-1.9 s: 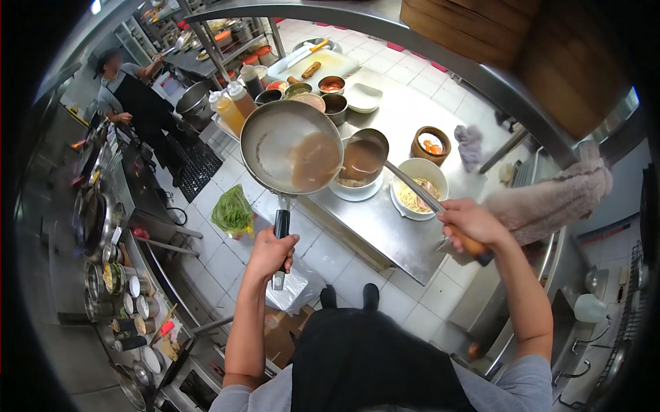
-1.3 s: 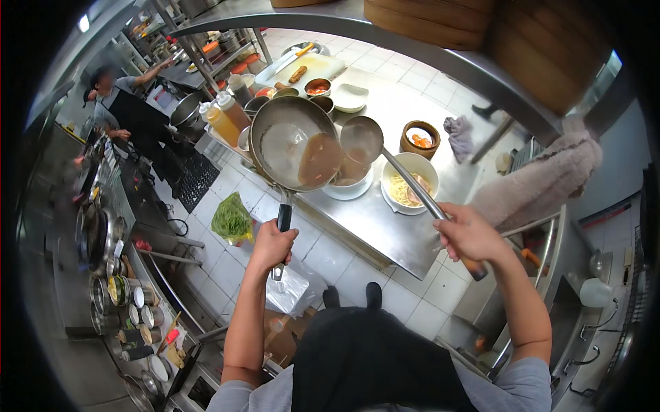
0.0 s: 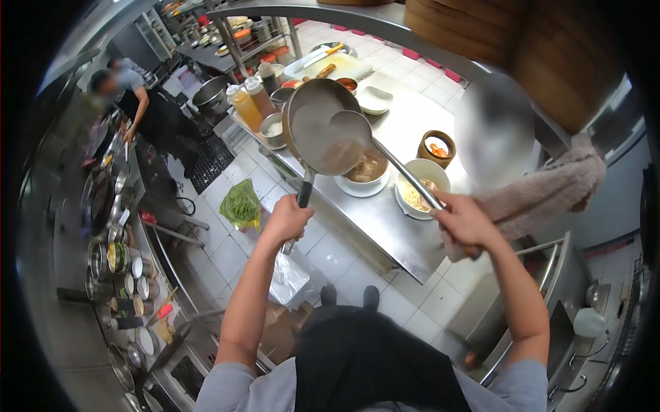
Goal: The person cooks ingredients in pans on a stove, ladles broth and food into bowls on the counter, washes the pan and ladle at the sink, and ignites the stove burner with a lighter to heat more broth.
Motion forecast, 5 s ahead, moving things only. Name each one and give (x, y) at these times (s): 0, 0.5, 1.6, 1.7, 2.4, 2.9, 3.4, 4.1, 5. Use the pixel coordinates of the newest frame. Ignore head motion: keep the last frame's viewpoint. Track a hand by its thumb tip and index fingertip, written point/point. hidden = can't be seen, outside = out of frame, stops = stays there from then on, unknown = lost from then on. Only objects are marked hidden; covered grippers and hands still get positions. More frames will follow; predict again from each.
steel frying pan with black handle: (321, 129) (309, 133) (269, 157) (270, 159) (287, 203) (440, 347) (555, 369) stops
long steel ladle with wooden grip: (401, 171) (398, 181) (401, 188) (399, 185) (410, 276) outside outside outside (542, 393)
left hand: (311, 210)/(303, 213) (326, 210)/(317, 217) (270, 245)/(263, 250) (268, 248)/(261, 253) (245, 290)/(236, 291) (361, 381)/(351, 380) (518, 370)/(514, 367) (532, 355)/(533, 349) (536, 353)/(537, 347)
right hand: (434, 212)/(432, 205) (457, 209)/(442, 206) (421, 242)/(421, 223) (422, 248)/(424, 224) (428, 345)/(422, 336) outside outside outside (526, 409)/(533, 406)

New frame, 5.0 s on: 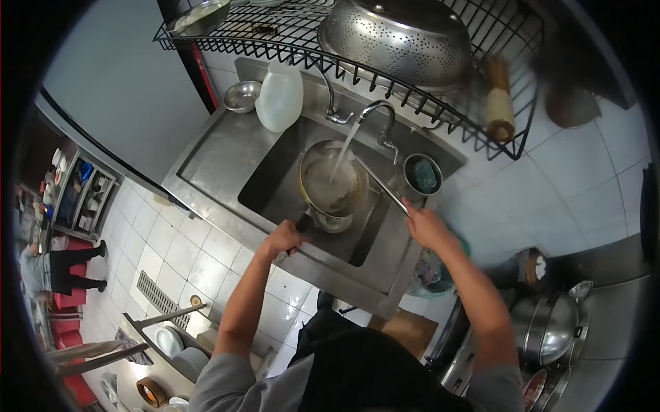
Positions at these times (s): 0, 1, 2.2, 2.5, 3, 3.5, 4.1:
steel frying pan with black handle: (332, 180) (332, 199) (340, 191) (340, 194) (343, 204) (323, 192) (336, 206)
long steel ladle with wooden grip: (384, 188) (392, 196) (360, 220) (373, 225) (364, 237) (357, 244) (356, 228)
left hand: (309, 238)/(297, 244) (312, 235)/(304, 241) (319, 244)/(306, 246) (320, 251)/(306, 253) (320, 257)/(308, 258) (309, 247)/(301, 251) (322, 251)/(313, 256)
right hand: (408, 221)/(406, 200) (418, 239)/(416, 217) (382, 247)/(380, 239) (388, 256)/(388, 244) (385, 263)/(386, 246) (382, 272)/(379, 262) (375, 258)/(373, 247)

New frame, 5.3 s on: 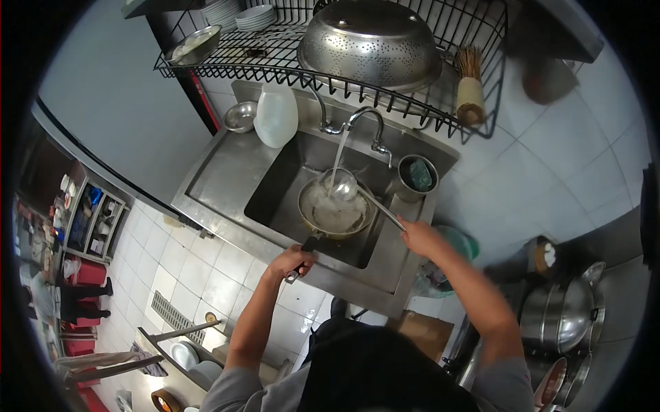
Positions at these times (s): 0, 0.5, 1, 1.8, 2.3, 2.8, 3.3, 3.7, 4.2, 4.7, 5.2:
steel frying pan with black handle: (335, 208) (311, 186) (284, 178) (412, 345) (453, 393) outside outside stops
long steel ladle with wooden grip: (381, 208) (395, 213) (427, 205) (406, 397) outside outside outside outside outside outside outside
left hand: (317, 258)/(306, 261) (292, 243)/(287, 244) (249, 251)/(247, 247) unknown
right hand: (403, 237)/(398, 220) (423, 246)/(419, 231) (454, 240)/(450, 222) unknown

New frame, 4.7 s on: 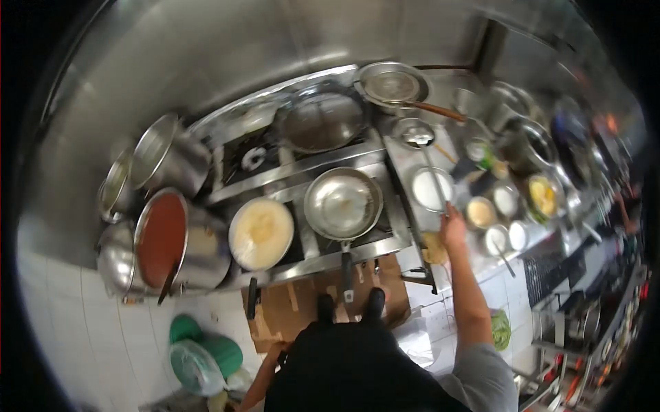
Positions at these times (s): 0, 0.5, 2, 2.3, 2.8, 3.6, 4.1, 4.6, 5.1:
long steel ladle with wooden grip: (433, 175) (437, 184) (437, 184) (437, 184) (435, 177) (364, 267) (280, 247) (256, 266) (252, 276)
left hand: (292, 341)/(294, 344) (264, 337)/(265, 344) (264, 285)/(268, 296) (253, 285)/(270, 295) (258, 349)/(257, 349) (263, 321)/(265, 328) (246, 341)/(246, 343) stops
right hand: (443, 217)/(448, 202) (411, 279)/(413, 265) (371, 385)/(373, 382) (372, 357)/(372, 355) (447, 226)/(454, 211) (372, 315)/(377, 299) (293, 284)/(299, 271) (264, 288)/(264, 291) (260, 293)/(260, 296)

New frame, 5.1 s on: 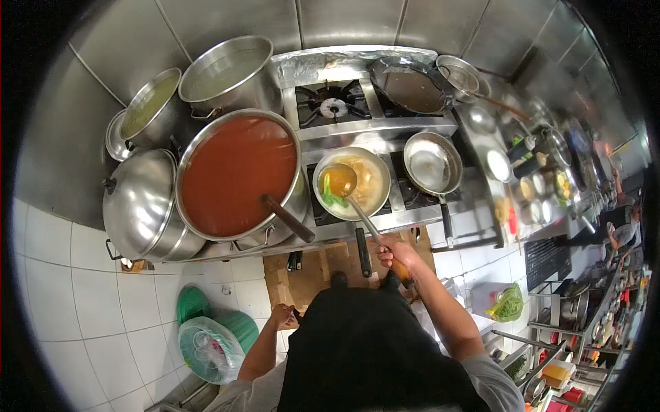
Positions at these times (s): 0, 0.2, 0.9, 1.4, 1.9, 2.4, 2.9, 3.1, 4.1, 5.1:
long steel ladle with wooden grip: (365, 220) (369, 218) (365, 221) (374, 233) (371, 231) (377, 233) (507, 183) (533, 177) outside outside
cooked leafy greens: (329, 194) (329, 194) (340, 205) (337, 200) (348, 199) (362, 198) (494, 144) (519, 146) outside outside
right hand: (380, 237)/(375, 242) (381, 245)/(382, 249) (381, 260)/(385, 250) (392, 246)/(379, 251) (391, 243)/(370, 246) (398, 246)/(379, 250) (513, 207)/(499, 207) (537, 200)/(525, 199) outside outside

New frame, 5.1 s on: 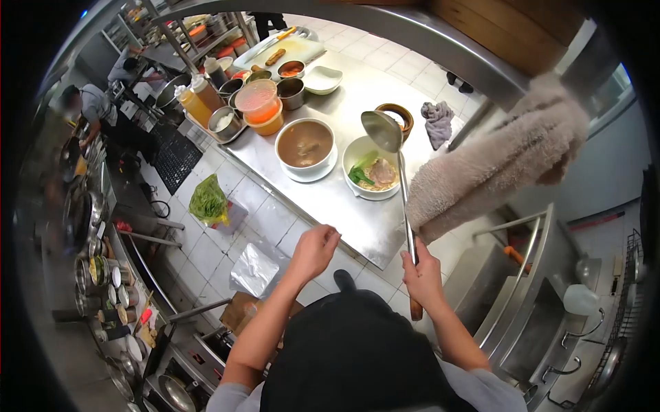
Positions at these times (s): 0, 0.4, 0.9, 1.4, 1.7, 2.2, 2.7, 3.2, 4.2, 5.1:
long steel ladle with wooden grip: (403, 202) (419, 175) (425, 167) (361, 225) (287, 283) outside outside outside outside outside
slices of pink meat: (382, 172) (387, 172) (395, 171) (309, 164) (223, 262) outside outside hidden hidden hidden
left hand: (339, 234)/(335, 233) (384, 167)/(375, 166) (396, 169)/(385, 164) (302, 145)/(285, 138) (208, 290)/(206, 289) (328, 395)/(335, 396) (342, 398)/(347, 396) (331, 398)/(336, 395) (330, 406)/(334, 405) (336, 409)/(337, 408)
right hand: (404, 253)/(405, 240) (413, 246)/(411, 236) (415, 244)/(415, 232) (396, 268)/(381, 262) (337, 306)/(330, 304) (218, 402)/(222, 399) outside outside outside outside

